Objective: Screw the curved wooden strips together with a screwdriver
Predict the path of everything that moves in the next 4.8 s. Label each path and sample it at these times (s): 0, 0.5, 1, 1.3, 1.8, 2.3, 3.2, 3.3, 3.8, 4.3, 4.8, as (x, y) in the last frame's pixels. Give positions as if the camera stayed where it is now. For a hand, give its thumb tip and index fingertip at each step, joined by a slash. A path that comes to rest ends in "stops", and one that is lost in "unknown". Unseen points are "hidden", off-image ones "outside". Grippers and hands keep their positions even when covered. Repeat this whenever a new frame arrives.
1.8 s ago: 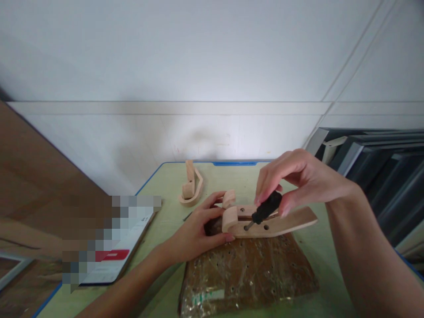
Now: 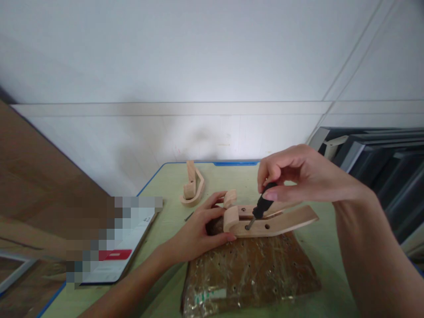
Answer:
right hand: (270, 200)/(285, 194) (259, 192)/(277, 189) (280, 198)/(257, 196) (277, 196)/(265, 192) (268, 191)/(293, 191) (258, 193)/(296, 189) (282, 203)/(259, 200) (280, 204)/(261, 200) (277, 197)/(275, 197) (266, 187)/(293, 193) (269, 194)/(260, 194)

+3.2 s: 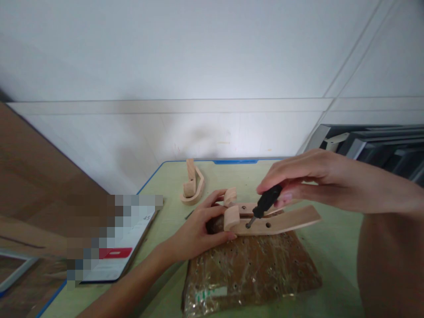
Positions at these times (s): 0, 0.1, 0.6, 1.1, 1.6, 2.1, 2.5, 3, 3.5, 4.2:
right hand: (284, 202)/(260, 199) (283, 202)/(262, 198) (279, 196)/(276, 195) (267, 185)/(295, 191) (270, 192)/(261, 193) (280, 193)/(258, 194) (275, 196)/(258, 196) (273, 197)/(263, 196) (268, 188)/(268, 188) (266, 189)/(264, 188)

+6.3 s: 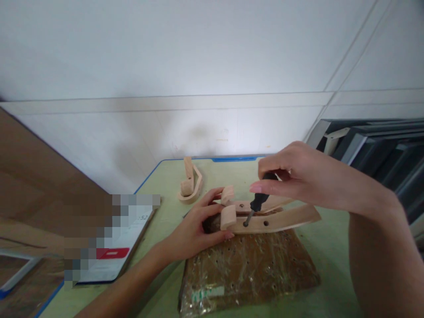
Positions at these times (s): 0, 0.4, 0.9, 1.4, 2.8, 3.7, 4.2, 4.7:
right hand: (253, 186)/(276, 188) (273, 196)/(259, 195) (264, 191)/(269, 189) (259, 182)/(288, 187) (273, 191)/(263, 191) (249, 176)/(265, 179) (246, 189)/(266, 189) (248, 209)/(253, 201)

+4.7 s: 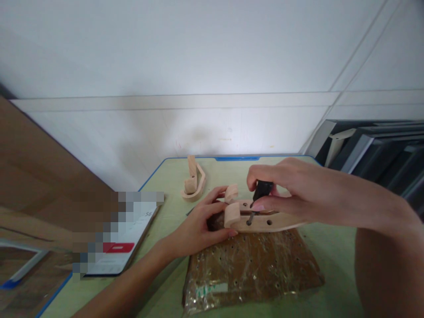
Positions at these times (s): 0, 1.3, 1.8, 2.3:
black-handled screwdriver: (260, 195) (301, 167) (305, 165) (299, 168)
plastic-wrapped brown wooden block: (252, 261) (263, 256) (256, 258) (256, 258)
curved wooden hook strip: (249, 205) (258, 200) stops
left hand: (236, 231)/(242, 209) (242, 236)/(243, 209) (199, 226)/(216, 213) (210, 220)/(215, 222)
right hand: (256, 206)/(259, 199) (299, 173)/(295, 164) (307, 168)/(298, 160) (298, 174)/(290, 167)

